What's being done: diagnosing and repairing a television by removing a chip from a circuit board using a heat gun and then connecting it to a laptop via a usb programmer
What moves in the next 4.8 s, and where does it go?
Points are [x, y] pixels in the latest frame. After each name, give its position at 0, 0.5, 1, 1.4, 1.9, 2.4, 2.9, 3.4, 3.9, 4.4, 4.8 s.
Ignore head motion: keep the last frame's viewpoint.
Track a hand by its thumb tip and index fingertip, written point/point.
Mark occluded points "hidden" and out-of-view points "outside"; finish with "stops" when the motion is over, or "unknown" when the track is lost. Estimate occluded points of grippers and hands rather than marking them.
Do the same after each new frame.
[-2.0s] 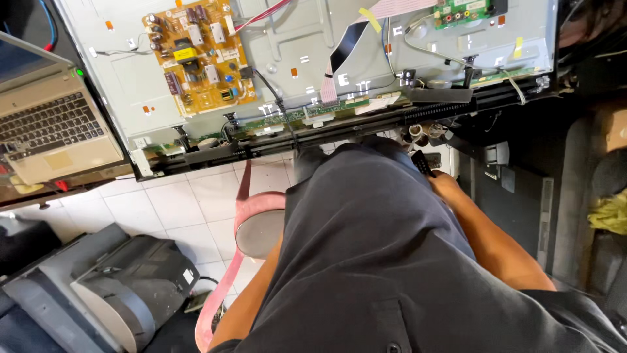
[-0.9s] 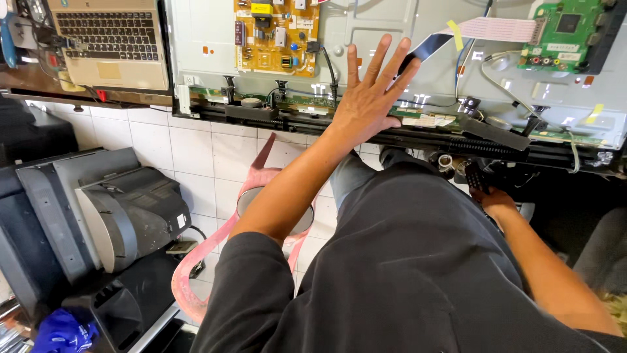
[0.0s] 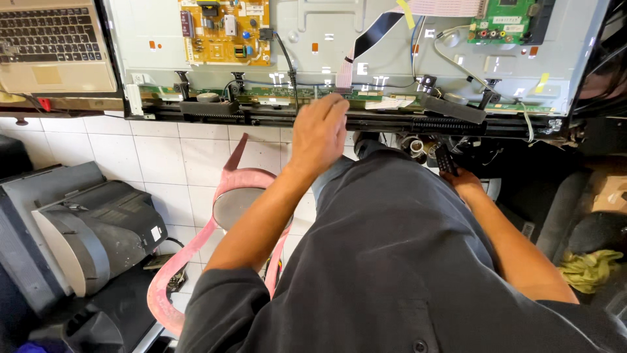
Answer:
left hand: [344, 117]/[347, 102] [348, 144]/[338, 99] [355, 152]/[357, 110] [320, 145]/[305, 116] [292, 146]/[269, 102] [338, 139]/[331, 107] [392, 160]/[391, 122] [394, 154]/[399, 116] [402, 138]/[396, 107] [380, 111]/[389, 106] [375, 110]/[387, 105]
right hand: [437, 173]/[454, 171] [441, 170]/[461, 167] [440, 170]/[455, 166] [439, 167]/[456, 164] [436, 171]/[452, 168] [437, 167]/[451, 166] [434, 176]/[447, 175] [435, 174]/[450, 170] [435, 174]/[450, 170] [446, 183]/[455, 172] [444, 186]/[449, 174]

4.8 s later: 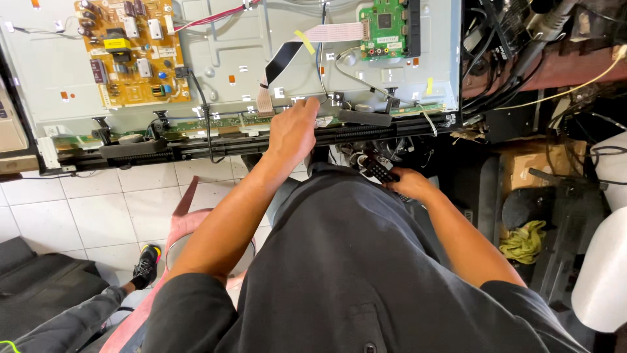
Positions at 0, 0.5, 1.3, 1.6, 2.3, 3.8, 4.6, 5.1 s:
black remote control: [380, 171] [394, 113] [231, 132] [230, 131] [239, 131] [227, 116] [228, 115] [230, 120]
left hand: [300, 125]/[310, 118] [328, 154]/[323, 132] [253, 156]/[245, 154] [253, 155]/[243, 152] [264, 155]/[252, 151] [253, 132]/[245, 138] [252, 133]/[246, 138] [253, 137]/[248, 140]
right hand: [383, 186]/[386, 176] [382, 137]/[385, 125] [316, 127]/[317, 120] [305, 128]/[308, 122] [311, 130]/[312, 121] [318, 126]/[309, 119] [304, 123]/[308, 123] [300, 143]/[307, 134]

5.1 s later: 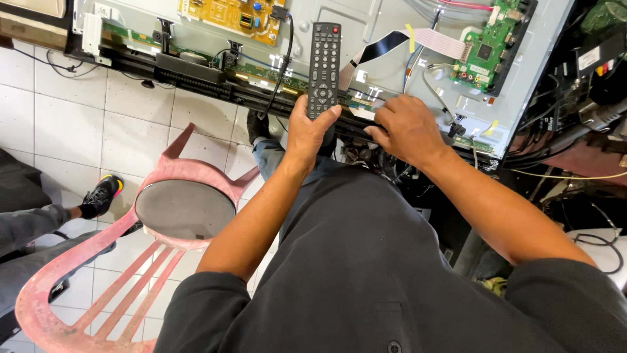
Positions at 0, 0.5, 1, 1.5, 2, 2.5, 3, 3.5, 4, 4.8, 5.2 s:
black remote control: [324, 76] [399, 155] [398, 189] [386, 189] [451, 192] [451, 171] [434, 165] [432, 179] [444, 178] [444, 174] [379, 126]
black TV speaker: hidden [438, 137] [438, 137] [438, 137] [438, 137] [438, 137] [441, 135] [446, 137] [440, 136] [432, 123] [432, 123]
left hand: [342, 103]/[329, 104] [382, 182]/[379, 154] [382, 167]/[378, 128] [395, 174]/[408, 133] [389, 172]/[406, 130] [401, 151]/[409, 126] [423, 131]/[412, 104] [428, 137]/[416, 104] [428, 138]/[418, 100] [396, 147]/[398, 132] [271, 179]/[264, 180]
right hand: [369, 129]/[382, 122] [393, 145]/[387, 130] [394, 194]/[399, 183] [401, 193]/[405, 182] [465, 186]/[475, 175] [473, 165]/[489, 145] [458, 147]/[466, 136] [462, 158]/[463, 140] [488, 161]/[472, 139] [452, 158]/[444, 149] [368, 139]/[363, 134]

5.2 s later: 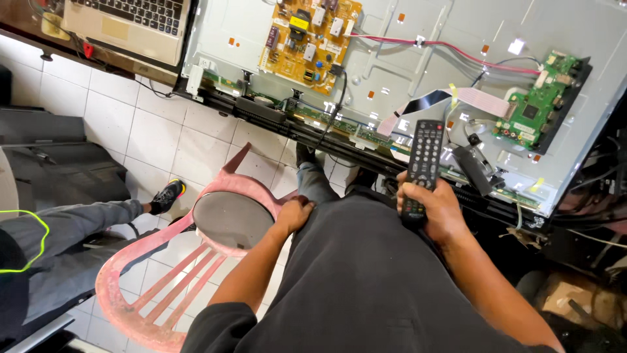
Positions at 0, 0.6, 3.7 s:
black remote control: [422, 169] [450, 19] [490, 7]
pink plastic chair: [232, 221] [217, 218] [272, 167]
left hand: [315, 205]/[308, 205] [270, 187]/[270, 189] [237, 129]/[211, 116]
right hand: [408, 183]/[404, 178] [398, 22]/[442, 4] [277, 156]/[282, 159]

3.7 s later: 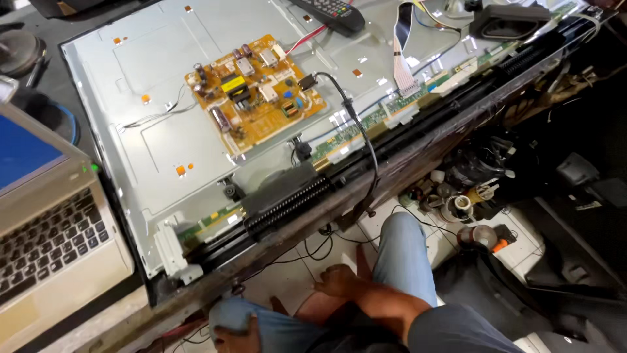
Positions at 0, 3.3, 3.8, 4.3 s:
left hand: [251, 315]/[213, 336] outside outside outside

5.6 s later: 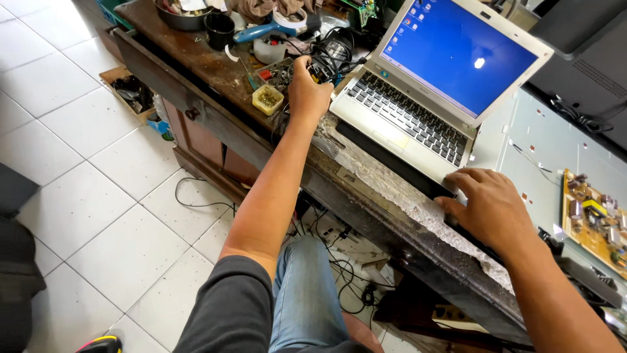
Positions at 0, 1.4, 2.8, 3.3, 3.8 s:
left hand: [327, 85]/[313, 60] [325, 92]/[308, 74] unknown
right hand: [436, 201]/[445, 178] [443, 185]/[450, 189] outside outside [431, 350]/[439, 342]

